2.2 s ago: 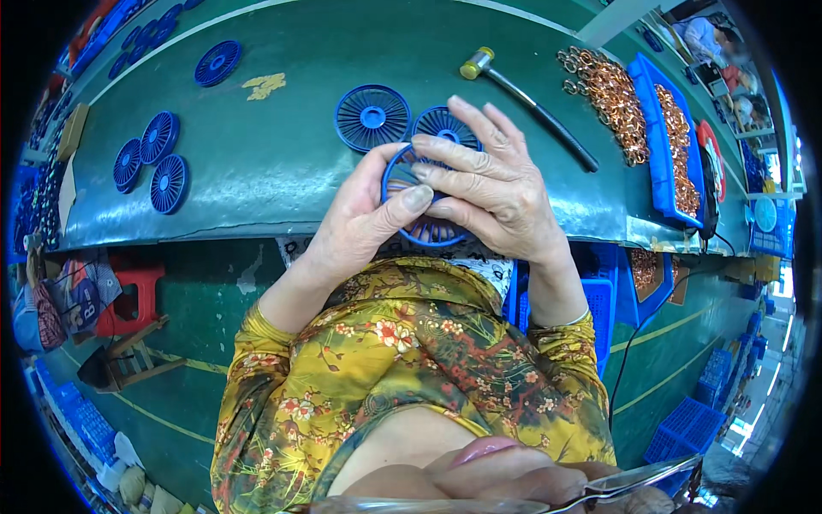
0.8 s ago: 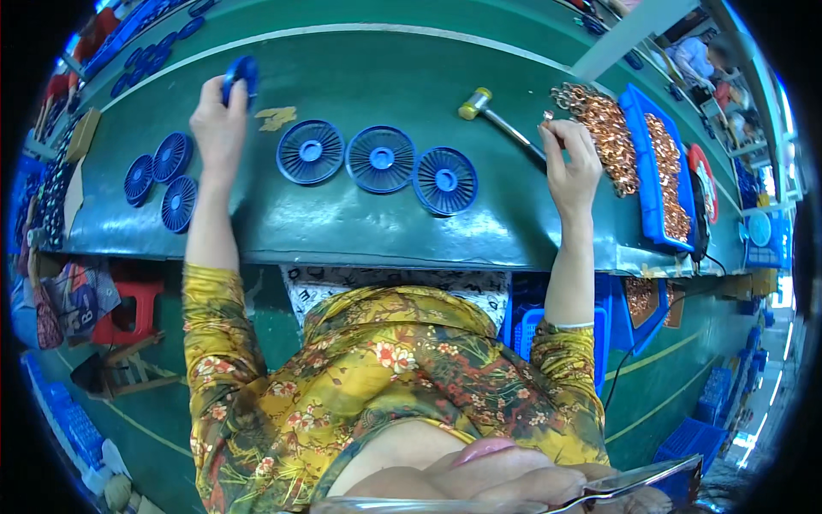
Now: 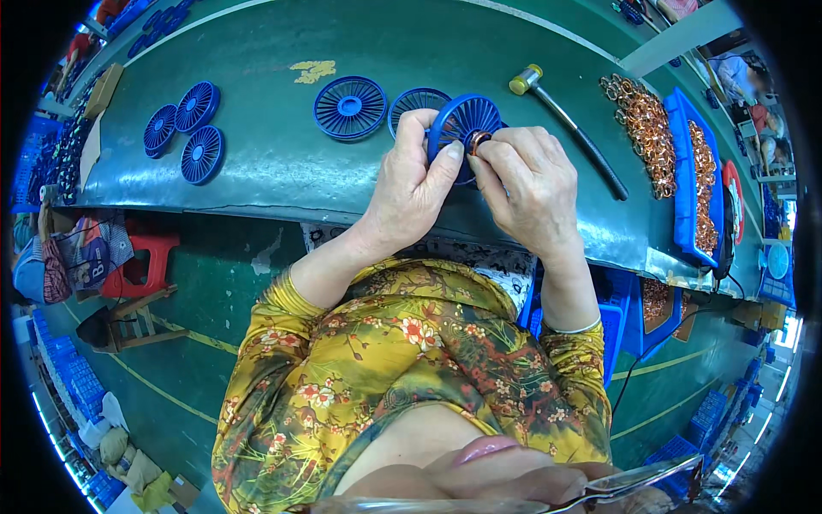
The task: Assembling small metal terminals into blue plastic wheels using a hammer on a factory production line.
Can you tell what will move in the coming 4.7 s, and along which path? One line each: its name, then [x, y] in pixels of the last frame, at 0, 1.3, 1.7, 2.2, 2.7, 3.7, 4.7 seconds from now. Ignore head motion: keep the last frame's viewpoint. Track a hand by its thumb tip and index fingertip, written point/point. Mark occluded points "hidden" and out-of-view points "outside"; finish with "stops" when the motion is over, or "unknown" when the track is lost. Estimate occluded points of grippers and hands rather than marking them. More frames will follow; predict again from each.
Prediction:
blue plastic spoked wheel: [465, 135] [481, 173] [470, 185] [312, 75] [306, 87] stops
blue plastic spoked wheel: [202, 154] [202, 154] [202, 154] [202, 154] [202, 154] [217, 158] [470, 171]
small copper ring: hidden hidden hidden hidden hidden [561, 148] [474, 172]
left hand: [454, 144]/[443, 122] [477, 170]/[481, 141] [471, 173]/[472, 145] [321, 95]/[313, 68] [225, 128]/[173, 142] [216, 152]/[195, 149] [456, 196]/[442, 160]
right hand: [481, 160]/[490, 154] [491, 185]/[494, 152] [474, 203]/[477, 169] [595, 87]/[607, 92] [605, 96]/[617, 102] [546, 161]/[562, 155] [468, 182]/[488, 173]

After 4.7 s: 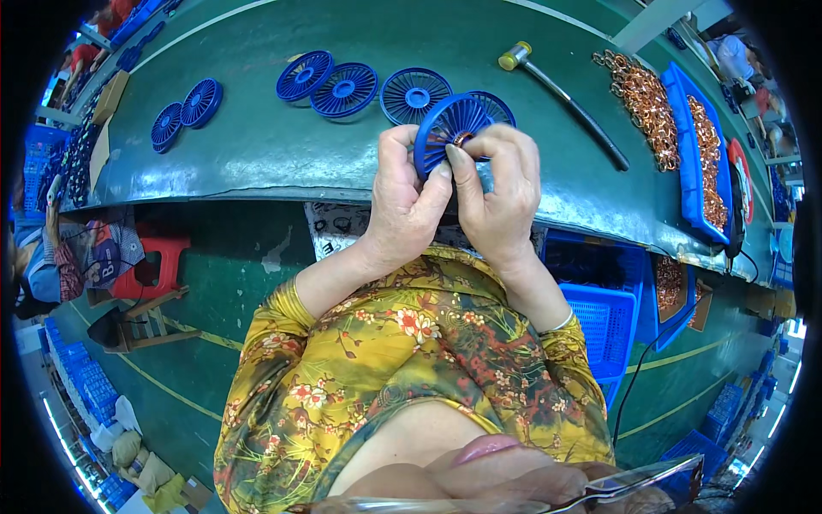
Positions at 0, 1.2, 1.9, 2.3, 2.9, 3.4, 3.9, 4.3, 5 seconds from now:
blue plastic spoked wheel: [455, 136] [538, 190] [573, 152] [561, 138] stops
blue plastic spoked wheel: [200, 102] [200, 102] [200, 102] [200, 102] [196, 101] [221, 109] [431, 142] [443, 137] [450, 161]
small copper ring: hidden hidden hidden hidden [597, 84] [566, 136] [440, 164] [454, 140] [451, 158]
left hand: [446, 165]/[429, 131] [534, 177]/[537, 154] [566, 175]/[583, 162] [392, 46]/[386, 18] [222, 84]/[180, 84] [220, 96]/[198, 112] [393, 124]/[400, 133] [437, 162]/[416, 147] [443, 169]/[439, 120]
right hand: [456, 150]/[475, 139] [522, 203]/[532, 176] [600, 82]/[613, 83] [611, 88]/[614, 100] [595, 96]/[600, 92] [549, 148]/[565, 144] [432, 183]/[447, 177] [447, 155]/[457, 152] [453, 173]/[455, 143]

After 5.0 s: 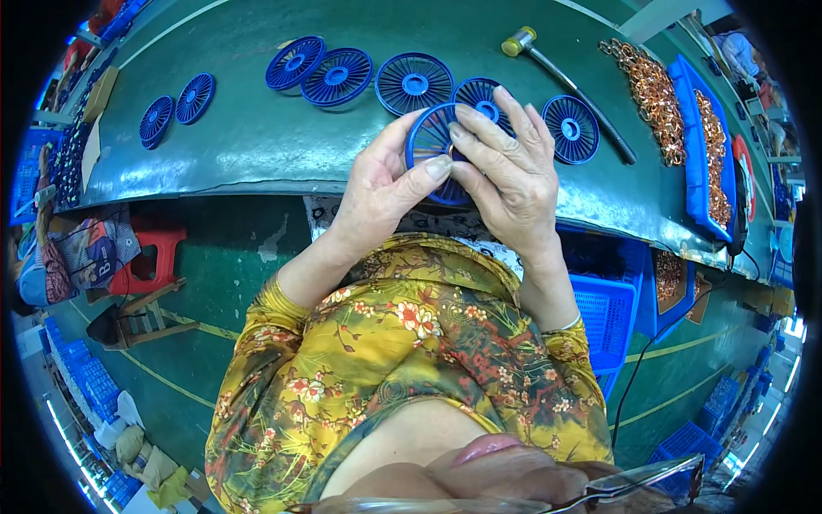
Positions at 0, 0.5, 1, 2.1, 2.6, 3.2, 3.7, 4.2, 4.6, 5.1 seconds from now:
blue plastic spoked wheel: [451, 154] [453, 169] [294, 74] [242, 82] stops
blue plastic spoked wheel: [195, 98] [195, 98] [195, 98] [188, 107] [403, 101] [426, 119] [435, 175] [219, 68] [194, 106] [193, 105]
yellow-headed mallet: [573, 89] [573, 89] [573, 89] [573, 89] [573, 89] [573, 89] [573, 89] [573, 89] [572, 95] [661, 131]
small copper ring: [452, 150] [375, 107] [301, 75] hidden hidden hidden hidden hidden hidden hidden
small copper ring: hidden hidden hidden [613, 89] [458, 132] hidden hidden hidden hidden hidden
left hand: [444, 162]/[439, 110] [446, 179]/[437, 131] [304, 86]/[272, 60] [191, 83]/[166, 97] [359, 78]/[375, 90] [427, 120]/[417, 89] [453, 195]/[445, 136] [252, 86]/[228, 65] [227, 97]/[213, 89] [498, 131]/[511, 71]
right hand: [453, 166]/[457, 134] [460, 173]/[465, 121] [606, 91]/[621, 89] [607, 102]/[613, 100] [456, 145]/[466, 140] [441, 138]/[443, 108] [460, 178]/[457, 124] [576, 109]/[584, 86] [599, 124]/[603, 110] [652, 169]/[637, 163]

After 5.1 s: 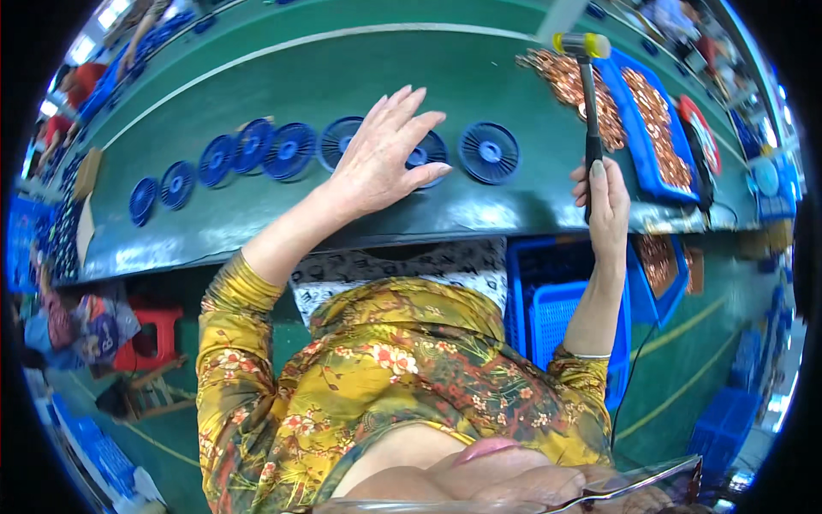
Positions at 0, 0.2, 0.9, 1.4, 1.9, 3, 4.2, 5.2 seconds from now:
blue plastic spoked wheel: [253, 145] [253, 145] [253, 145] [253, 145] [253, 145] [253, 151] [288, 103] [288, 103]
blue plastic spoked wheel: [489, 152] [489, 152] [503, 155] [504, 141] stops
blue plastic spoked wheel: [177, 184] [177, 184] [177, 184] [177, 184] [177, 184] [177, 184] [177, 184] [234, 197]
blue plastic spoked wheel: [344, 143] [344, 143] [344, 143] [344, 143] [369, 152] [393, 105] stops
blue plastic spoked wheel: [421, 157] [421, 157] [421, 157] [440, 154] stops
yellow-headed mallet: [591, 122] [576, 181] [543, 179] [573, 143] [473, 158] [353, 219] [296, 191] [424, 122]
left hand: [439, 169]/[438, 112] [488, 188]/[502, 114] [504, 188]/[499, 92] [453, 193]/[442, 90] [382, 185]/[362, 88] [277, 178]/[247, 100] [227, 175]/[180, 142] [258, 210]/[197, 166]
right hand: [592, 161]/[579, 161] [590, 223]/[581, 209] [568, 230]/[569, 198] [577, 213]/[580, 173] [526, 219]/[519, 181] [433, 236]/[413, 204] [362, 212]/[345, 185] [446, 169]/[461, 150]

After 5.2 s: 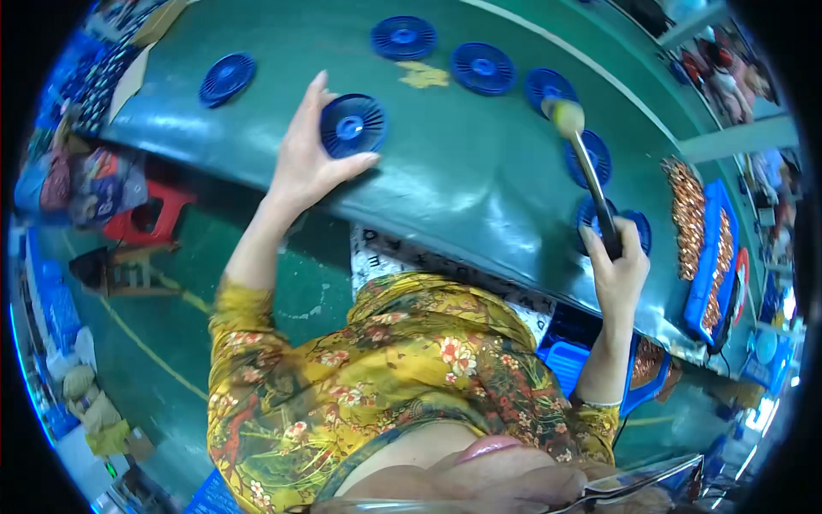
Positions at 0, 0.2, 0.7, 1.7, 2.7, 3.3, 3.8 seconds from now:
blue plastic spoked wheel: [550, 93] [550, 93] [549, 12] hidden hidden hidden hidden
blue plastic spoked wheel: [483, 68] [483, 68] outside hidden hidden hidden hidden
blue plastic spoked wheel: [635, 233] [635, 233] [580, 50] hidden hidden hidden hidden
blue plastic spoked wheel: [403, 37] [403, 37] outside hidden hidden hidden hidden
blue plastic spoked wheel: [352, 126] [429, 165] [350, 54] outside hidden hidden hidden
blue plastic spoked wheel: [588, 158] [588, 158] [547, 37] hidden hidden hidden hidden
blue plastic spoked wheel: [595, 222] [595, 222] [521, 33] hidden hidden hidden hidden
yellow-headed mallet: [592, 182] [588, 249] [524, 39] [566, 123] stops
small blue perforated basket: [565, 368] [565, 368] [565, 368] [565, 368] [595, 405] [582, 376] [571, 389]
left hand: [380, 158]/[329, 72] [427, 215]/[442, 133] [484, 50]/[494, 25] outside [583, 384]/[605, 365] [593, 379]/[596, 348] [576, 386]/[575, 368]
right hand: [581, 229]/[599, 220] [588, 279]/[611, 274] [546, 66]/[566, 67] [532, 340]/[539, 340] [562, 427]/[576, 420] [574, 401]/[577, 388] [560, 404]/[560, 400]

